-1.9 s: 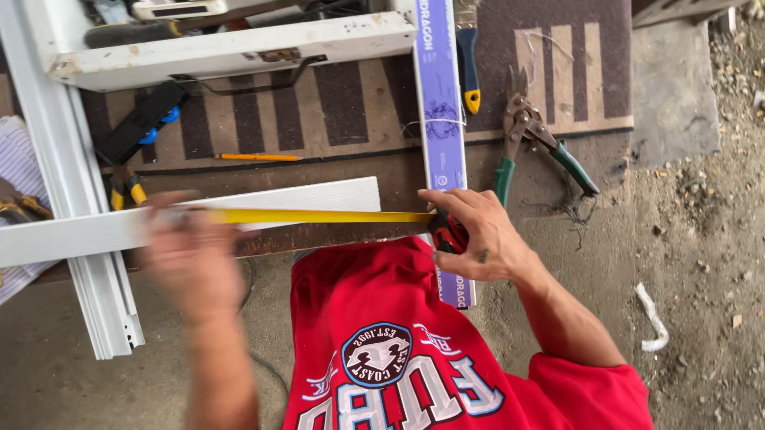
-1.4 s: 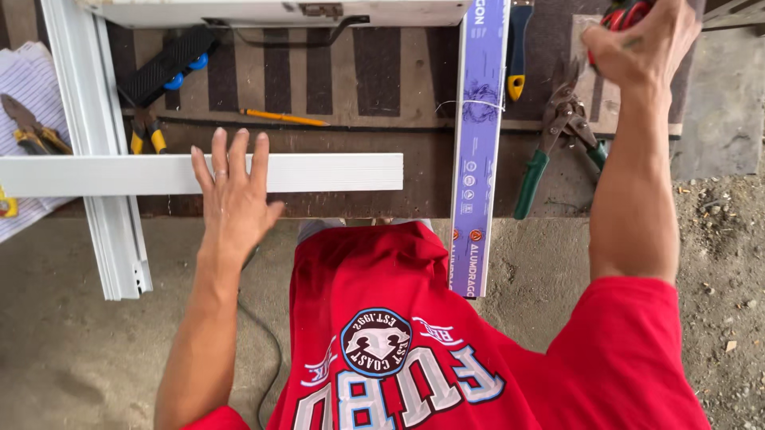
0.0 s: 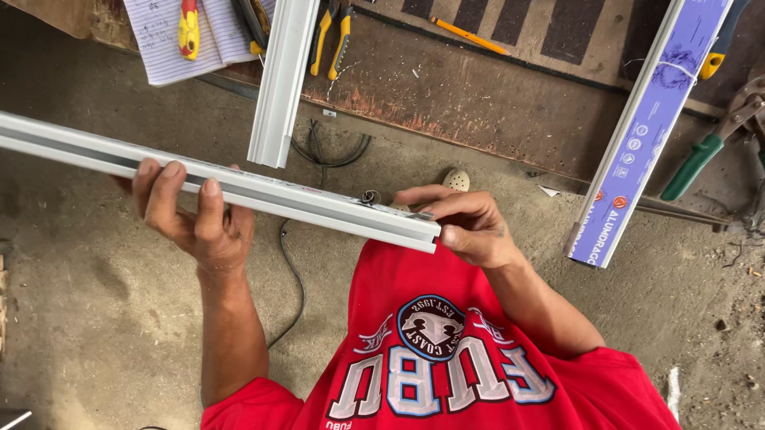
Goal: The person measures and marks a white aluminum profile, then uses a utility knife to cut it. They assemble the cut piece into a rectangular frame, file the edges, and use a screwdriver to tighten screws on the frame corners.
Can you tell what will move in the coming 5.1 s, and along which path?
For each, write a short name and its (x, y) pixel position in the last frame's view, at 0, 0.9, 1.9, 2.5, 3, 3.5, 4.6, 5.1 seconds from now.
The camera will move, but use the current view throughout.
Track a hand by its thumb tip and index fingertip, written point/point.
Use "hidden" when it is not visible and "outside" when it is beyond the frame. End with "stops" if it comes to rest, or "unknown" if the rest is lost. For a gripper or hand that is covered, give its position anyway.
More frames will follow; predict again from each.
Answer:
short white aluminum profile: (191, 177) (213, 195) (153, 232) (146, 223) (205, 218) (233, 222) (249, 232) (252, 232)
left hand: (255, 183)/(220, 190) (242, 193)/(202, 184) (193, 211)/(183, 240) (207, 210)/(178, 228) (239, 211)/(196, 211) (259, 218)/(217, 205) (272, 224)/(234, 201) (275, 224)/(240, 201)
right hand: (449, 236)/(424, 210) (385, 231)/(366, 214) (398, 252)/(378, 233) (374, 272)/(351, 236) (337, 275)/(349, 251) (343, 266)/(339, 246) (323, 297)/(307, 268) (319, 305)/(301, 275)

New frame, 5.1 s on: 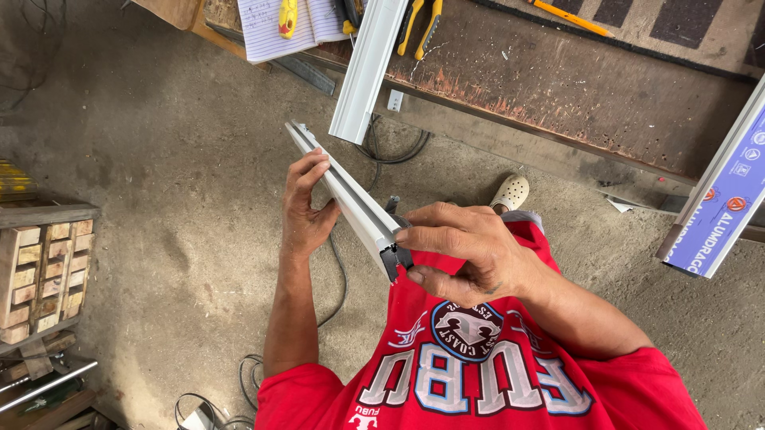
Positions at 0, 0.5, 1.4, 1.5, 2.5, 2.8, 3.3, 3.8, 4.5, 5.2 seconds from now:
short white aluminum profile: (345, 197) (343, 195) (340, 195) (337, 195) (332, 198) (329, 198) (320, 197) (317, 196) (308, 196) (304, 192)
left hand: (354, 200)/(329, 171) (354, 201)/(329, 169) (350, 198)/(326, 171) (349, 197)/(326, 170) (346, 200)/(321, 173) (343, 200)/(319, 176) (332, 195)/(310, 177) (332, 195)/(309, 177) (323, 195)/(305, 179) (316, 194)/(303, 179)
right hand: (412, 273)/(404, 237) (411, 273)/(401, 240) (410, 273)/(395, 244) (410, 271)/(395, 245) (401, 275)/(387, 248) (405, 279)/(389, 253) (406, 282)/(402, 252) (409, 282)/(402, 259) (408, 282)/(396, 265) (419, 273)/(412, 260)

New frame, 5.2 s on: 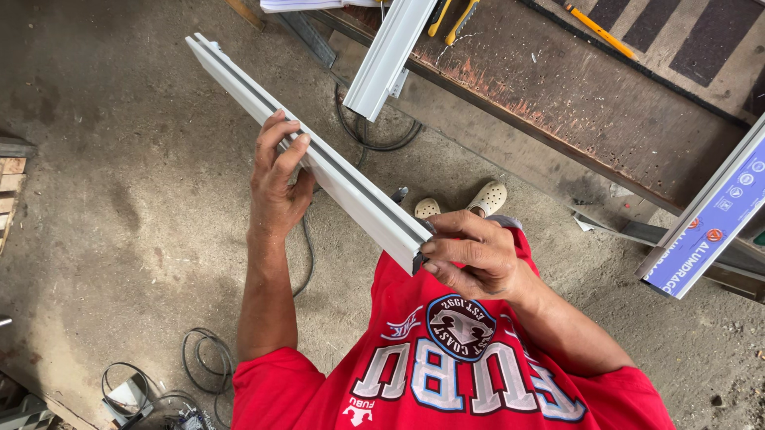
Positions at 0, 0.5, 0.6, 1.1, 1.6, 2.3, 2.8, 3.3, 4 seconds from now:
short white aluminum profile: (317, 158) (319, 164) (323, 167) (357, 165) (394, 191) (366, 212) (333, 202) (341, 200) (334, 197)
left hand: (320, 163)/(315, 143) (318, 173)/(319, 145) (319, 174)/(320, 143) (341, 183)/(330, 134) (397, 222)/(378, 152) (410, 251)/(380, 193) (403, 249)/(371, 198) (405, 253)/(378, 196) (405, 252)/(377, 196)
right hand: (430, 262)/(429, 246) (436, 254)/(435, 234) (438, 252)/(432, 230) (412, 213)/(416, 149) (424, 223)/(419, 167) (429, 274)/(434, 240) (439, 267)/(433, 255) (431, 280)/(433, 257) (428, 281)/(443, 248)

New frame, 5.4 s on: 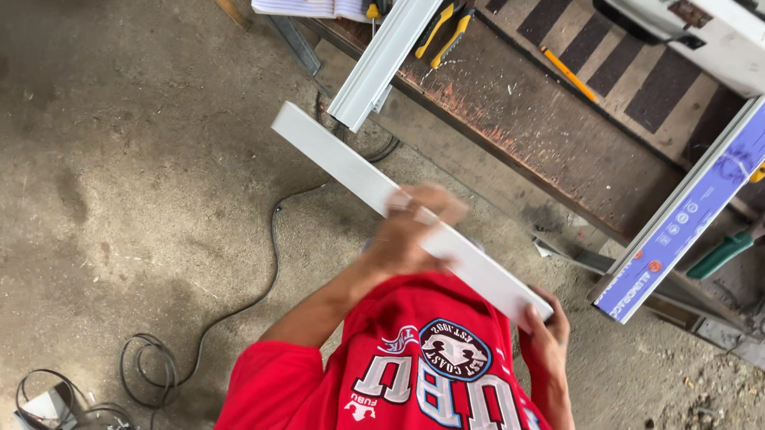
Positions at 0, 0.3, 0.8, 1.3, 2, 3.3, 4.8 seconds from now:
short white aluminum profile: (410, 215) (455, 249) (460, 249) (461, 248) (462, 250) (551, 285) (491, 296)
black roller assembly with blue wheels: hidden hidden hidden hidden hidden outside (506, 48)
left hand: (451, 265)/(452, 215) (296, 151)/(309, 150) (336, 134)/(337, 126) (326, 133)/(337, 123) (341, 152)/(329, 132) (585, 265)/(572, 192) (454, 96)/(499, 52)
right hand: (529, 308)/(532, 290) (581, 341)/(578, 323) (569, 351)/(569, 333) (558, 344)/(568, 326) (570, 342)/(570, 322) (575, 338)/(552, 330) (512, 337)/(498, 331)

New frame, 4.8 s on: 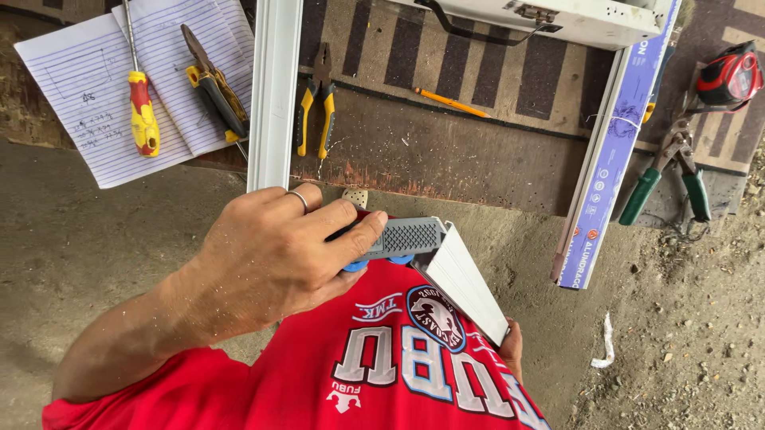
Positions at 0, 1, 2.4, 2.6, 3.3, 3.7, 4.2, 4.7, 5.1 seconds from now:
short white aluminum profile: (466, 283) (446, 292) (438, 303) (420, 274) (380, 192) (501, 215) (590, 302) (575, 269) (587, 288)
black roller assembly with blue wheels: (382, 241) (345, 244) (331, 255) (287, 132) (172, 132) (411, 232) outside outside outside
left hand: (357, 270)/(377, 222) (308, 256)/(340, 222) (295, 263)/(298, 239) (247, 194)/(269, 135) (174, 197)/(229, 194) (408, 270)/(424, 263) (506, 312)/(548, 306) (536, 324)/(564, 314) (525, 354)/(587, 374)
right hand: (498, 312)/(485, 310) (501, 320)/(485, 322) (501, 321)/(487, 324) (489, 304)/(474, 303) (612, 118)/(604, 112) (619, 88)/(627, 73) outside outside outside/(527, 400)

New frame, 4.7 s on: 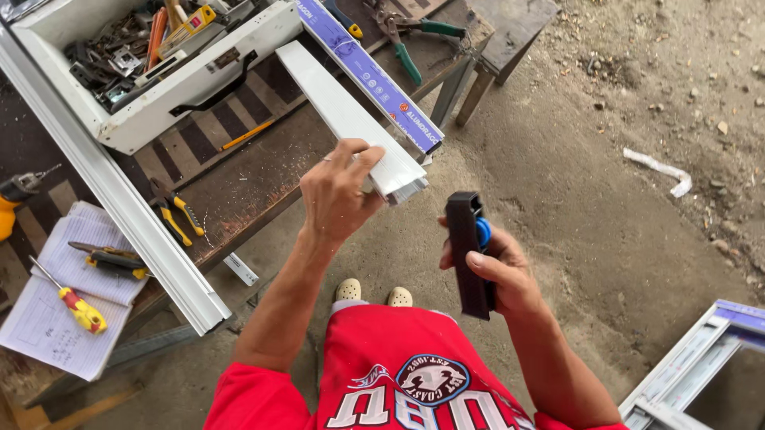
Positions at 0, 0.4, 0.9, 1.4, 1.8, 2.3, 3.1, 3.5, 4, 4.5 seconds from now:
short white aluminum profile: (347, 119) (345, 117) (347, 120) (343, 122) (341, 129) (338, 122) (330, 115) (323, 119) (313, 120) (299, 148)
black roller assembly with blue wheels: (471, 254) (444, 258) (449, 265) (448, 267) (438, 270) (436, 235) hidden hidden hidden hidden
left hand: (391, 174)/(384, 148) (401, 196)/(417, 157) (409, 222)/(422, 173) (406, 225)/(416, 190) (400, 235)/(407, 201) (408, 228)/(411, 186) (405, 216)/(414, 187) (384, 224)/(400, 188) (356, 241)/(367, 230) (310, 262)/(270, 238)
right hand: (473, 258)/(450, 222) (453, 240)/(435, 219) (452, 249)/(440, 228) (440, 257)/(441, 234) (419, 259)/(429, 253) (508, 243)/(503, 194) (428, 180)/(468, 133) (390, 229)/(413, 185) (392, 243)/(392, 197) (292, 85)/(287, 92)

